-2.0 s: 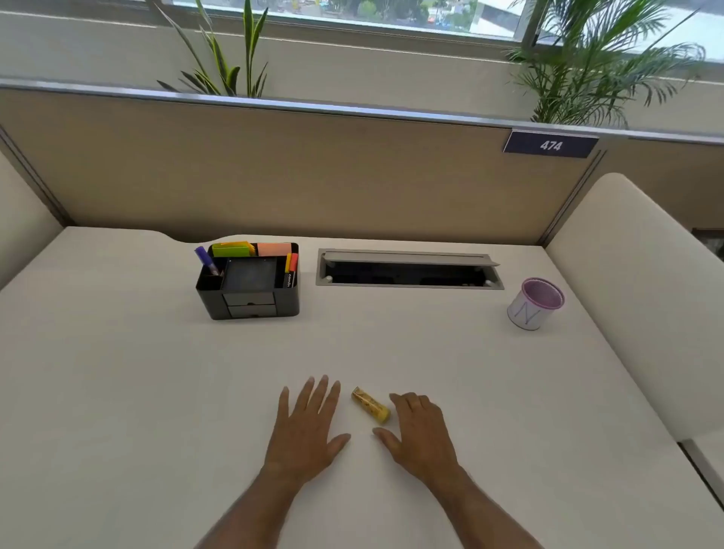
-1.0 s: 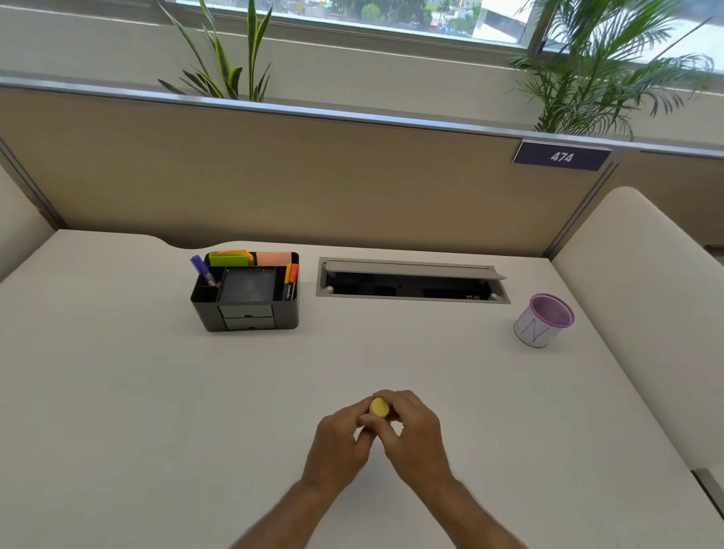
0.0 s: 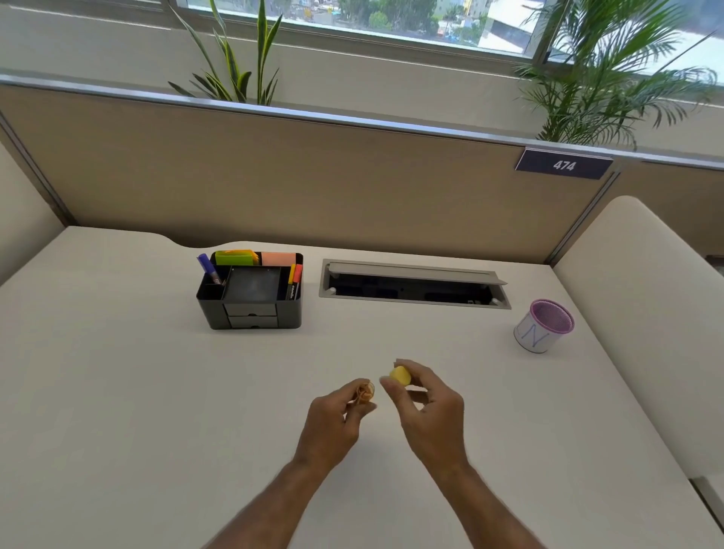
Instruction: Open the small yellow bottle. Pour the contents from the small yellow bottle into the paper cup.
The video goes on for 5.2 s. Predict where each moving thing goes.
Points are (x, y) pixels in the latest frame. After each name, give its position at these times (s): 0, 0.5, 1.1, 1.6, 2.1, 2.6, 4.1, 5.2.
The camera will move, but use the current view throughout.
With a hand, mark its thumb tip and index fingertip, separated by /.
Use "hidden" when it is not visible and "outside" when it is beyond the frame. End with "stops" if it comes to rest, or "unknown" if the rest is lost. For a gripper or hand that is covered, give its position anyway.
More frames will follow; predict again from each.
small translucent yellow bottle: (364, 393) (350, 396) (353, 400) (399, 385) (463, 354) (571, 314) (559, 313) (560, 307)
yellow bottle cap: (400, 375) (386, 423) (382, 438) stops
left hand: (368, 402)/(373, 385) (355, 407)/(353, 388) (360, 409)/(365, 396) (402, 392)/(404, 374) (471, 366)/(456, 344) (449, 410)/(427, 348) (449, 411)/(430, 349) (523, 338)/(504, 310)
right hand: (385, 381)/(394, 365) (368, 431)/(383, 416) (362, 447)/(379, 420) (393, 405)/(397, 382) (463, 363)/(469, 349) (571, 323)/(577, 311) (563, 303)/(581, 295) (573, 304)/(563, 310)

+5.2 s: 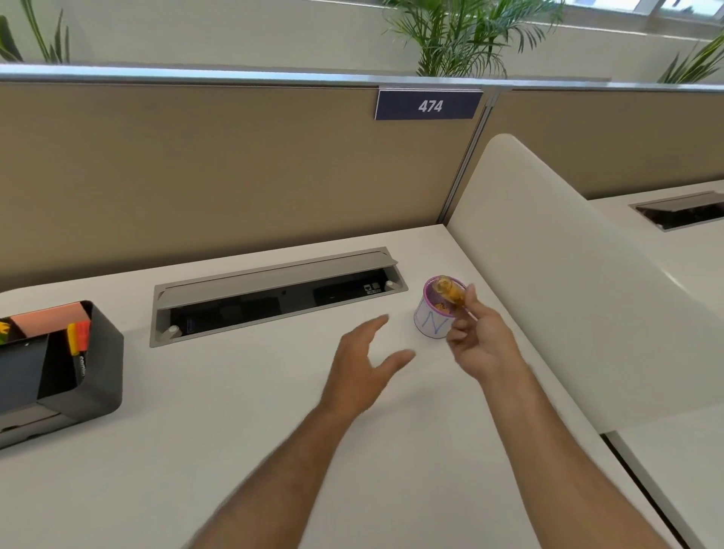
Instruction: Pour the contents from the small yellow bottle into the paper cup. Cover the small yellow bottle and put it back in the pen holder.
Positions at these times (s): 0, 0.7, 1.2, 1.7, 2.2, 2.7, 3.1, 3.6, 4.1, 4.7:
small translucent yellow bottle: (450, 292) (445, 287) (454, 283) (440, 285) (444, 285) (447, 283) (407, 298) (285, 399) (180, 542) outside
yellow bottle cap: (260, 545) (260, 545) (260, 545) (260, 545) (260, 545) (260, 545) (260, 545) (260, 545) (260, 545) outside
left hand: (412, 351)/(387, 314) (443, 294)/(444, 279) (442, 287)/(446, 280) (432, 287)/(432, 271) (443, 288)/(455, 241) (449, 289)/(450, 253) (407, 317)/(398, 296) (296, 421)/(287, 401) outside outside
right hand: (464, 285)/(454, 296) (448, 301)/(457, 280) (444, 290)/(449, 279) (448, 300)/(456, 289) (459, 299)/(457, 274) (449, 301)/(455, 278) (420, 306)/(422, 284) (277, 424)/(287, 370) outside/(254, 514) outside

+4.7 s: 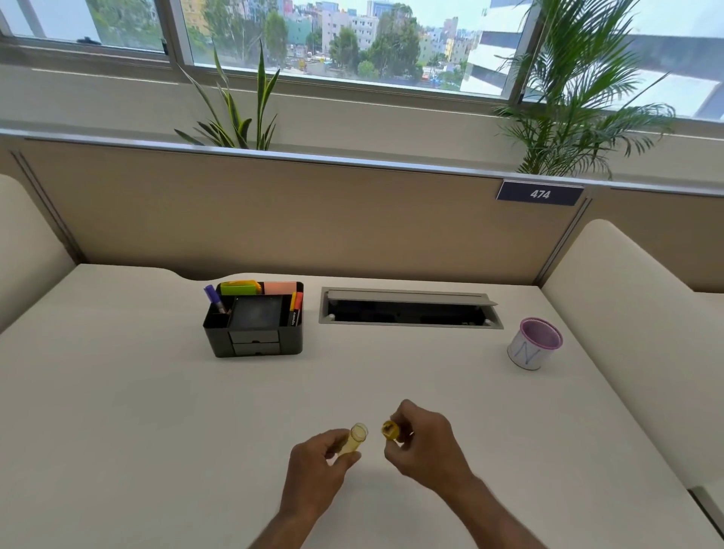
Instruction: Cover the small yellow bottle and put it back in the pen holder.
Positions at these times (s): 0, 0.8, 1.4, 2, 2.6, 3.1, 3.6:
small translucent yellow bottle: (353, 439) (366, 437) (366, 432) (361, 424) (356, 409) (273, 327) (220, 310)
yellow bottle cap: (390, 430) (385, 428) (383, 425) (380, 414) (374, 400) (285, 317) (220, 305)
left hand: (360, 458)/(357, 438) (374, 450)/(372, 424) (367, 445)/(369, 417) (368, 433)/(364, 411) (357, 430)/(338, 389) (313, 432)/(287, 393) (307, 434)/(286, 396)
right hand: (392, 441)/(397, 432) (387, 432)/(375, 419) (377, 437)/(383, 423) (374, 422)/(385, 422) (365, 402)/(372, 388) (279, 323)/(281, 304) (219, 312)/(215, 299)

